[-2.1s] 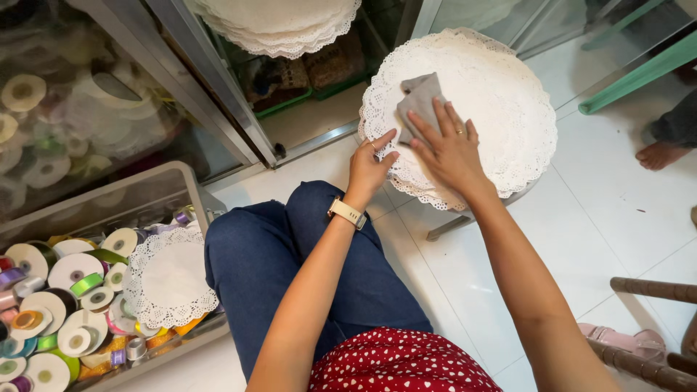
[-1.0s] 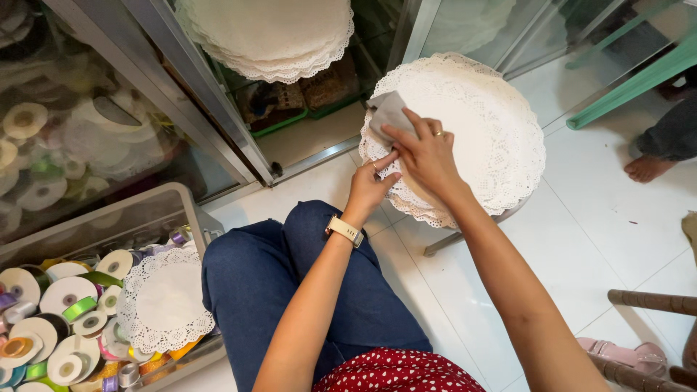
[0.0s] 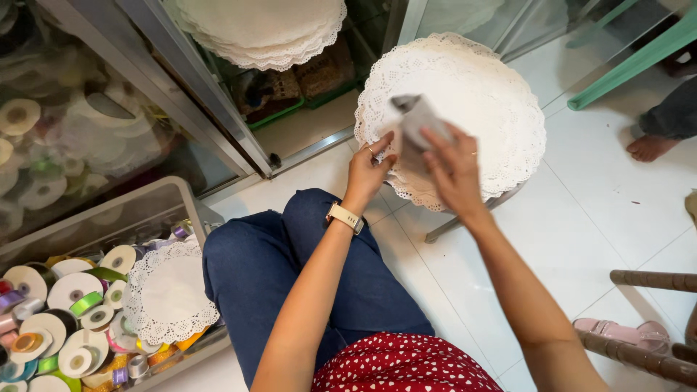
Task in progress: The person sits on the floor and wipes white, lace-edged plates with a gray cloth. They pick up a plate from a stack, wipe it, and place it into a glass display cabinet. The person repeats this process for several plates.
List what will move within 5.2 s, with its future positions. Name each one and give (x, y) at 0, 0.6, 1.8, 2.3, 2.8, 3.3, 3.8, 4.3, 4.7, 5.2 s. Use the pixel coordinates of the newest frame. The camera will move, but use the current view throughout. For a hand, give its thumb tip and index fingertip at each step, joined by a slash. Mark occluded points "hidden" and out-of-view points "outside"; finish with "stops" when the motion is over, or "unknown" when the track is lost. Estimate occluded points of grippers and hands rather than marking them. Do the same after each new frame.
gray cloth: (420, 131) (481, 116) (640, 87) (597, 72) (402, 127) (474, 94) (529, 55) (469, 46) stops
white lace-edged paper plate: (430, 126) (430, 129) (476, 95) (464, 77) (447, 132) (442, 133) (441, 133) (418, 136) (418, 130) (437, 116)
left hand: (396, 156)/(393, 133) (392, 157)/(390, 129) (452, 77)/(454, 66) (388, 69)/(394, 75) (380, 134)/(385, 129) (381, 133)/(381, 127) (382, 133)/(385, 128) (357, 140)/(357, 126) (368, 140)/(358, 120) (403, 123)/(411, 84)
right hand: (426, 152)/(422, 128) (472, 138)/(478, 110) (614, 106)/(669, 81) (552, 133)/(577, 104) (392, 159)/(391, 127) (463, 119)/(468, 93) (526, 93)/(523, 52) (457, 83)/(461, 57) (461, 84)/(462, 70) (492, 66)/(481, 54)

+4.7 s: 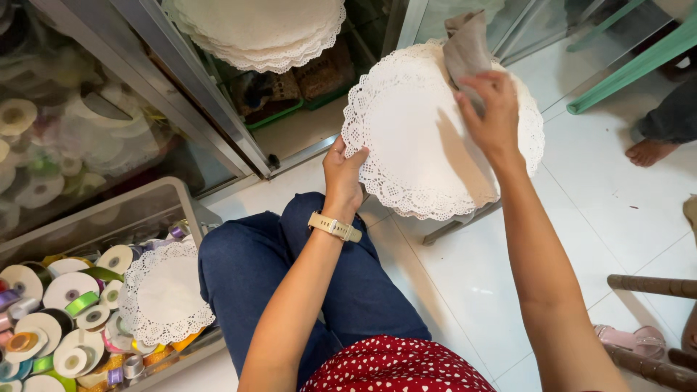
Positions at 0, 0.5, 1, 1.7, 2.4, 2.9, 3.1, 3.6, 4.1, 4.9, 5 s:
white lace-edged paper plate: (416, 138) (434, 131) (424, 130) (488, 64) (454, 118) (416, 66) (379, 50) (296, 12) outside outside outside
left hand: (366, 148)/(356, 127) (401, 133)/(408, 95) (382, 129)/(381, 88) (401, 131)/(429, 91) (393, 159)/(401, 136) (336, 116)/(338, 101) (308, 96)/(310, 83) (259, 71)/(243, 52) (247, 58)/(225, 36) (244, 48)/(226, 26) (245, 51)/(226, 28)
right hand: (460, 93)/(461, 79) (490, 77)/(480, 63) (475, 112)/(476, 96) (504, 97)/(482, 101) (490, 130)/(504, 117) (468, 83)/(479, 75) (440, 66)/(454, 56) (370, 45)/(376, 22) outside outside outside

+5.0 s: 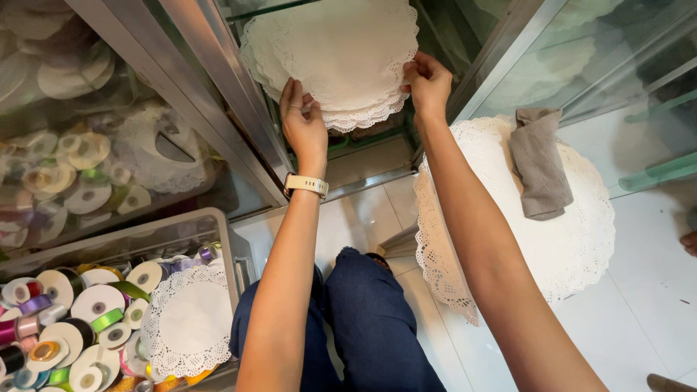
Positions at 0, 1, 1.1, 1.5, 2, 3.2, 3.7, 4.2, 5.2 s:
gray cloth: (541, 163) (549, 176) (549, 172) (615, 180) (488, 226) (619, 213) (462, 188) (550, 170) (540, 235)
white lace-edged paper plate: (344, 49) (349, 67) stops
white lace-edged paper plate: (505, 229) (505, 229) (491, 235) (493, 222) (494, 201) (495, 199) (495, 200) (493, 201) (487, 207)
left hand: (312, 103)/(297, 80) (440, 223)/(420, 193) (445, 233)/(418, 194) (444, 234)/(433, 194) (447, 223)/(447, 205) (447, 226)/(448, 202) (446, 227)/(440, 198) (442, 225)/(439, 198) (435, 223)/(436, 197)
right hand: (409, 63)/(413, 53) (525, 182)/(553, 155) (512, 182)/(553, 149) (576, 180)/(636, 156) (468, 236)/(469, 210) (601, 205)/(621, 179) (438, 191)/(449, 164) (526, 161)/(552, 137) (515, 225)/(519, 212)

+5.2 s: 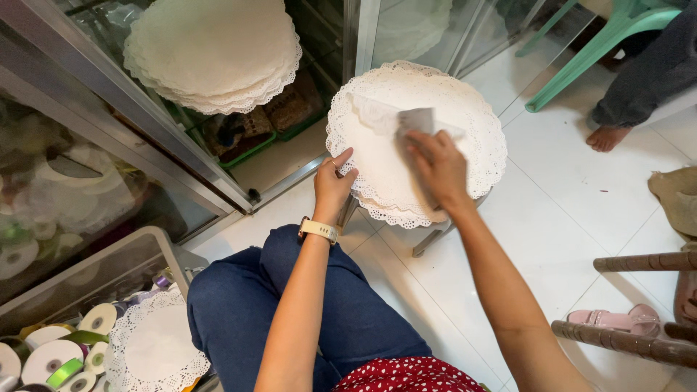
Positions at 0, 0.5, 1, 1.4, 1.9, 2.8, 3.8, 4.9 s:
gray cloth: (417, 142) (501, 128) (490, 136) (450, 152) (542, 126) (374, 147) (477, 104) (437, 100)
white lace-edged paper plate: (399, 149) (396, 142) (380, 132) (365, 133) (439, 41) (406, 139) (400, 138) (378, 154)
left hand: (353, 172)/(348, 150) (348, 166)/(341, 144) (324, 146)/(310, 131) (314, 139)/(295, 116) (425, 120)/(478, 102) (393, 195)/(397, 196) (395, 195)/(401, 191) (326, 173)/(313, 145)
right hand: (410, 148)/(410, 136) (493, 117)/(500, 101) (503, 110)/(512, 100) (462, 130)/(471, 122) (562, 113)/(579, 107) (374, 169)/(371, 145) (473, 119)/(475, 95) (435, 112)/(436, 94)

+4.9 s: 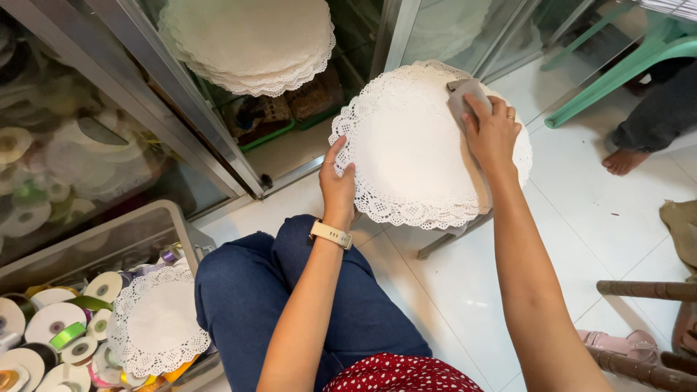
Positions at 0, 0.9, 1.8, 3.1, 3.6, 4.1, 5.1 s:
gray cloth: (467, 105) (482, 120) stops
white lace-edged paper plate: (405, 152) (389, 138) (392, 120) (283, 25) (260, 10) (254, 14) (259, 35)
left hand: (351, 166)/(341, 136) (334, 161)/(321, 138) (333, 152)/(296, 137) (245, 78)/(230, 58) (230, 68)/(220, 50) (230, 65)/(209, 53) (352, 115)/(348, 90)
right hand: (464, 117)/(467, 98) (448, 157)/(453, 156) (465, 124)/(465, 129) (346, 37)/(351, 34) (325, 17)/(327, 11) (316, 21)/(325, 13) (426, 61)/(426, 52)

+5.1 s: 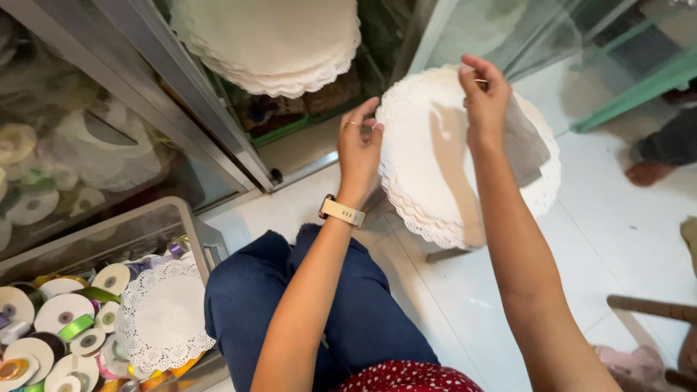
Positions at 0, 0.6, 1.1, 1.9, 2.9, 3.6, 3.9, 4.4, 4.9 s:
gray cloth: (523, 144) (523, 144) (523, 144) (504, 124) (484, 130) (402, 168) (447, 129) (561, 137) (636, 147)
white lace-edged paper plate: (449, 158) (449, 158) (453, 156) (453, 163) (459, 169) (459, 163) (460, 167) (458, 160) (442, 127)
left hand: (377, 127)/(375, 99) (387, 184)/(390, 161) (400, 170)/(396, 163) (396, 178)/(389, 167) (405, 180)/(396, 165) (402, 179)/(398, 170) (407, 179)/(401, 165) (401, 175)/(395, 163) (429, 150)/(429, 132)
right hand: (463, 70)/(464, 59) (420, 218)/(428, 190) (443, 195)/(442, 192) (498, 143)/(513, 115) (483, 145)/(480, 127) (406, 183)/(399, 167) (441, 145)/(444, 128) (553, 137)/(563, 119) (638, 147)/(663, 128)

